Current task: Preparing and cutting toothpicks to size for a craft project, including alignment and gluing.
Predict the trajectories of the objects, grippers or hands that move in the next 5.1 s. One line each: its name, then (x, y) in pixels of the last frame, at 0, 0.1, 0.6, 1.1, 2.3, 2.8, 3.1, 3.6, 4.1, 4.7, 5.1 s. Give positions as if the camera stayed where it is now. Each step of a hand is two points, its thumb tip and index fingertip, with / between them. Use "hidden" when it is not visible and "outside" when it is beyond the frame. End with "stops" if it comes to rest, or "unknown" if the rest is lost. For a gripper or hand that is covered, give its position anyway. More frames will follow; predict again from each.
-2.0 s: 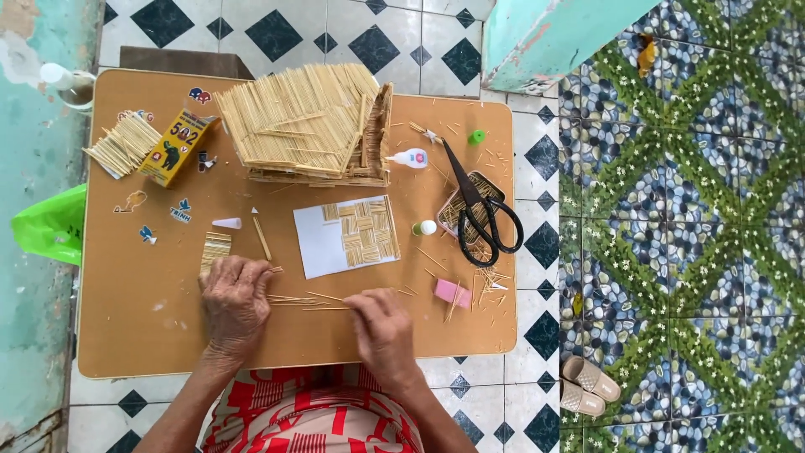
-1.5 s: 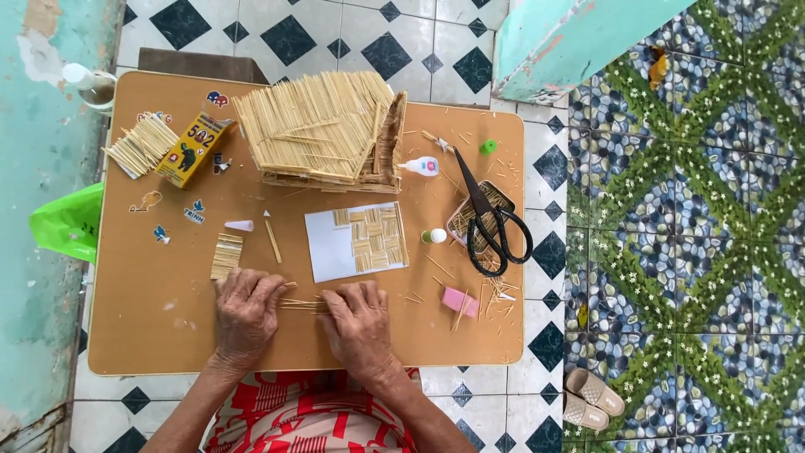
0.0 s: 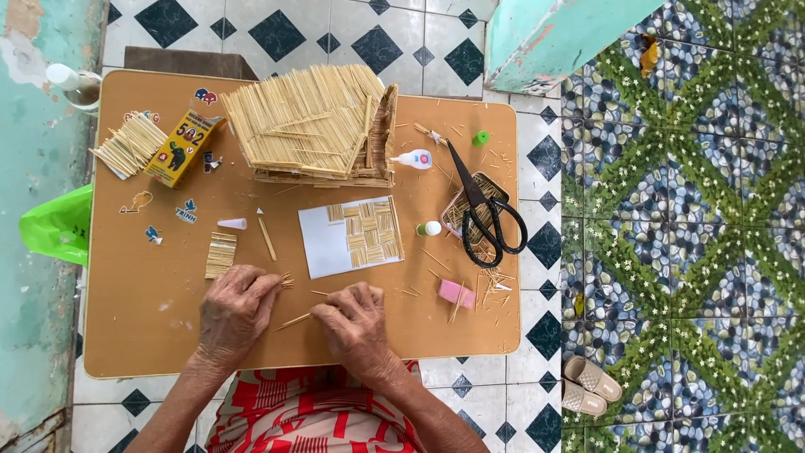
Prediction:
small bunch of toothpicks: (297, 320) (300, 319) (305, 316) (323, 308) (326, 198) (343, 184) (350, 193) hidden hidden hidden hidden
left hand: (279, 281)/(277, 279) (281, 281)/(279, 277) (272, 277)/(275, 276) (316, 321)/(305, 300) (322, 210)/(327, 212) (341, 184)/(344, 177) (349, 186)/(357, 186) (353, 192)/(363, 187) (342, 171)/(357, 170) (335, 173)/(357, 170) (324, 169)/(362, 170)
right hand: (318, 303)/(316, 311) (324, 300)/(322, 303) (321, 268)/(318, 270) (344, 292)/(344, 292) (337, 220)/(343, 201) (343, 187)/(345, 173) (349, 190)/(354, 166) (345, 193)/(345, 179) (335, 206)/(335, 196) (328, 207)/(328, 200) (316, 219)/(315, 216)

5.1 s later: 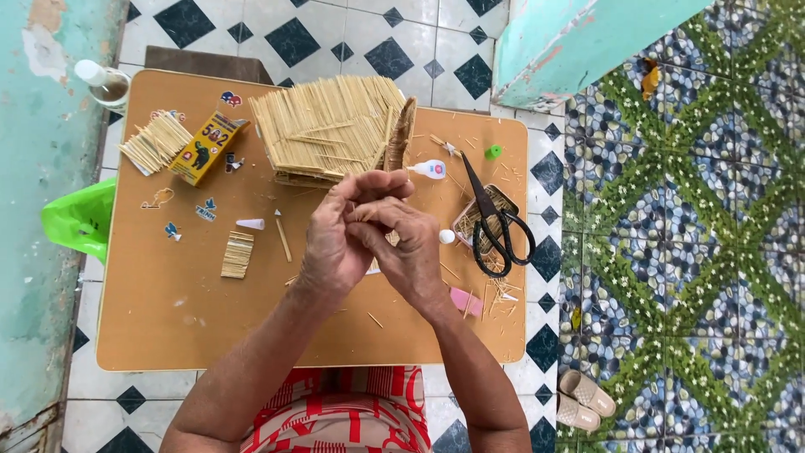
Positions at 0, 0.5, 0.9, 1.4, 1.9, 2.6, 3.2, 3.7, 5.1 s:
small bunch of toothpicks: hidden hidden (401, 236) (384, 195) (360, 200) (328, 207) (335, 216) (358, 216) (373, 236)
single toothpick: (344, 309) (344, 309) (344, 309) (344, 309) (344, 309) (312, 318) (381, 221) hidden hidden
left hand: (350, 176)/(386, 178) (360, 184)/(387, 189) (385, 220)/(412, 218) (394, 202)/(397, 204) (365, 215)/(369, 219) (337, 202)/(346, 207) (346, 212)/(351, 218) (365, 215)/(367, 214) (376, 231)/(383, 234)
right hand: (344, 223)/(344, 221) (349, 225)/(347, 223) (383, 258)/(379, 259) (375, 224)/(372, 220) (346, 275)/(339, 261) (328, 306)/(331, 309) (385, 235)/(389, 228) (370, 221)/(386, 210) (375, 225)/(374, 218)

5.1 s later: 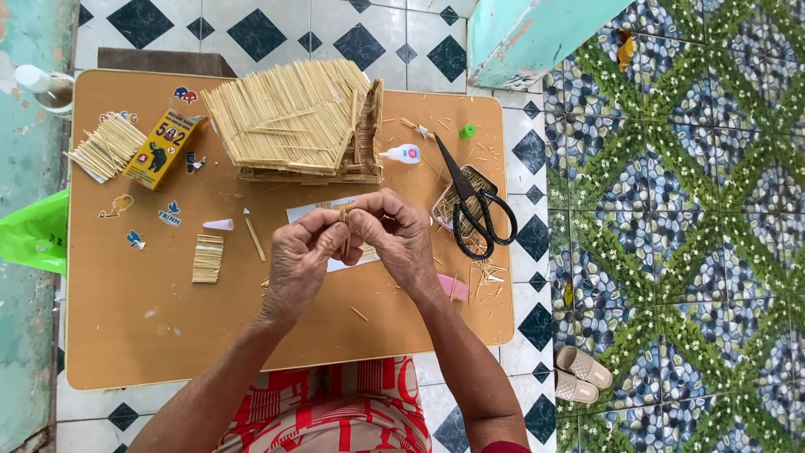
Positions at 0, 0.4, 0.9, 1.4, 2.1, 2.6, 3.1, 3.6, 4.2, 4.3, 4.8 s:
green and white glue stick: (422, 223) (422, 223) (422, 223) (422, 223) (422, 223) (422, 223) (422, 223) (437, 225) (481, 218) (481, 219) (471, 236)
small bunch of toothpicks: (345, 226) (352, 233) hidden hidden hidden hidden hidden (370, 251) (442, 201) (443, 203) (436, 222)
left hand: (349, 221)/(357, 224) (355, 242)/(364, 235) (338, 288)/(349, 281) (325, 302)/(325, 288) (322, 309)/(329, 283) (364, 295)/(363, 277) (368, 282)/(381, 274) (374, 260)/(388, 260) (448, 203)/(459, 219) (451, 206)/(461, 220) (442, 224)/(456, 234)
right hand: (344, 214)/(344, 207) (343, 243)/(336, 230) (330, 296)/(324, 279) (327, 295)/(323, 288) (332, 295)/(332, 287) (366, 283)/(357, 276) (430, 245)/(446, 243) (424, 227)/(435, 217) (464, 225)/(480, 202) (466, 226)/(481, 203) (448, 243)/(468, 218)

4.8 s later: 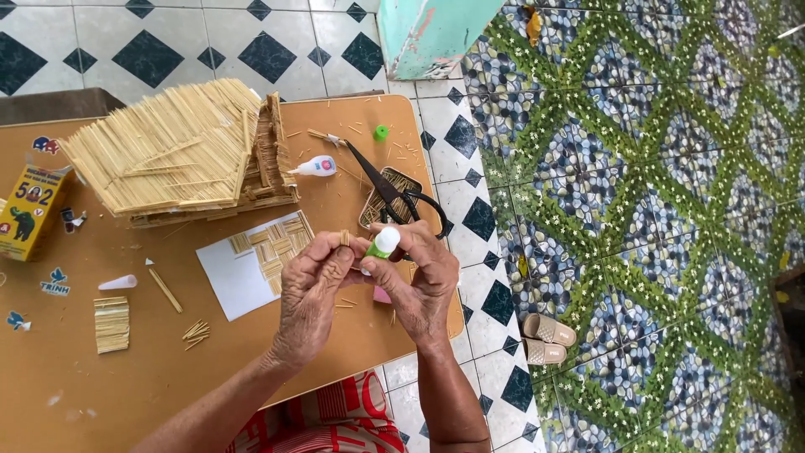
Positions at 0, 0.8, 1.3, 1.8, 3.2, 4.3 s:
green and white glue stick: (381, 248) (346, 273) (363, 264) (359, 274) (322, 310) (317, 315)
small bunch of toothpicks: (345, 239) (307, 242) (316, 263) (314, 275) (274, 310) (302, 337)
left hand: (351, 240)/(369, 247) (313, 243)/(330, 251) (322, 273)/(338, 272) (319, 282)/(336, 285) (278, 318)/(299, 318) (289, 332)/(296, 324)
right hand: (359, 260)/(376, 229) (329, 286)/(336, 258) (361, 279)/(358, 243) (359, 286)/(348, 247) (325, 317)/(324, 292) (332, 311)/(324, 297)

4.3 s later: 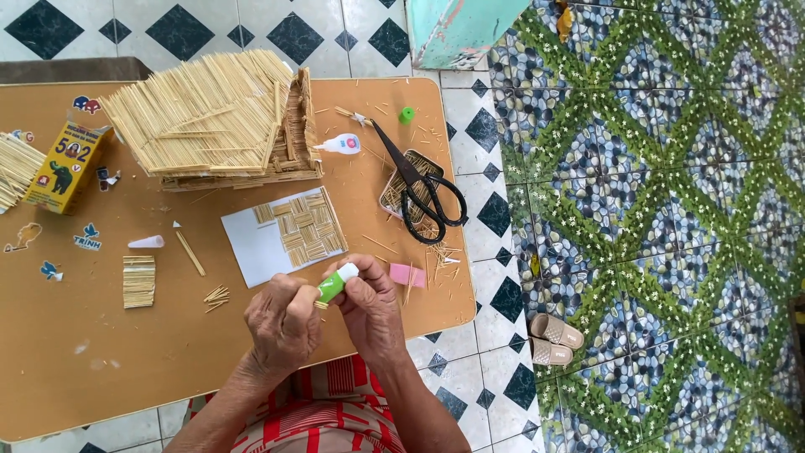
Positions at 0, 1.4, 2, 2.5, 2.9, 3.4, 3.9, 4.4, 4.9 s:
green and white glue stick: (336, 283) (386, 239) (383, 231) stops
small bunch of toothpicks: (320, 305) hidden hidden hidden hidden (334, 284) (357, 302) (291, 306) (314, 292)
left hand: (308, 299)/(315, 292) (295, 272)/(310, 275) (302, 280)/(321, 286) (314, 287)/(329, 289) (344, 298)/(351, 290) (338, 294)/(345, 296) (317, 315)/(324, 308) (272, 312)/(279, 305) (314, 303)/(318, 297)
right hand: (350, 282)/(343, 268) (378, 245)/(391, 230) (375, 235)/(390, 218) (393, 249)/(412, 238) (344, 289)/(343, 283) (351, 289)/(349, 288) (372, 292)/(366, 294) (350, 303)/(347, 297) (320, 307)/(319, 301)

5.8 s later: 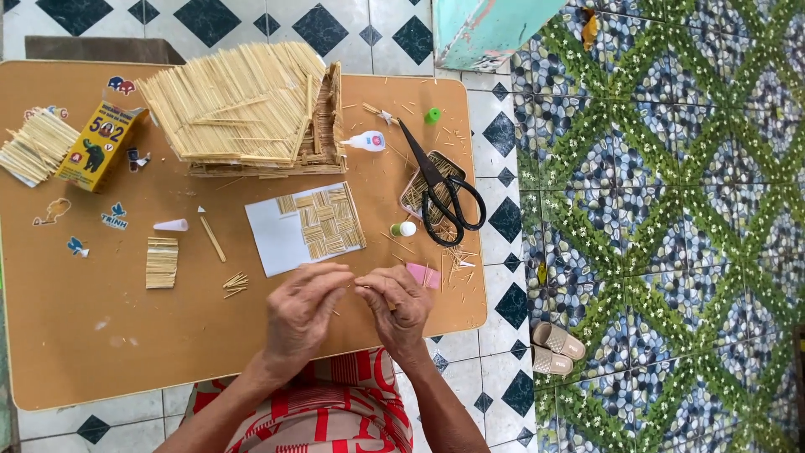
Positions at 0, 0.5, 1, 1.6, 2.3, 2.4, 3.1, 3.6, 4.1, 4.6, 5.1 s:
small bunch of toothpicks: (361, 276) (376, 273) (391, 270) (372, 270) (371, 273) (371, 274) (368, 274) (354, 265) (340, 258) (324, 261) (323, 259)
single toothpick: (425, 277) (425, 277) (425, 277) (423, 280) (377, 282) (376, 278) hidden hidden hidden hidden hidden
left hand: (346, 285)/(353, 276) (337, 290)/(344, 271) (382, 277)/(387, 274) (365, 278)/(369, 275) (372, 289)/(379, 281) (368, 288)/(376, 283) (366, 287)/(378, 283) (352, 278)/(360, 276) (340, 276)/(350, 272) (325, 277)/(333, 275) (323, 273)/(328, 272)
right hand: (356, 285)/(356, 282) (355, 290)/(359, 284) (436, 272)/(437, 255) (415, 287)/(423, 292) (369, 296)/(386, 280) (372, 291)/(385, 277) (368, 295)/(367, 265) (358, 276)/(357, 274) (355, 265)/(348, 265) (342, 265)/(337, 259) (340, 264)/(335, 258)

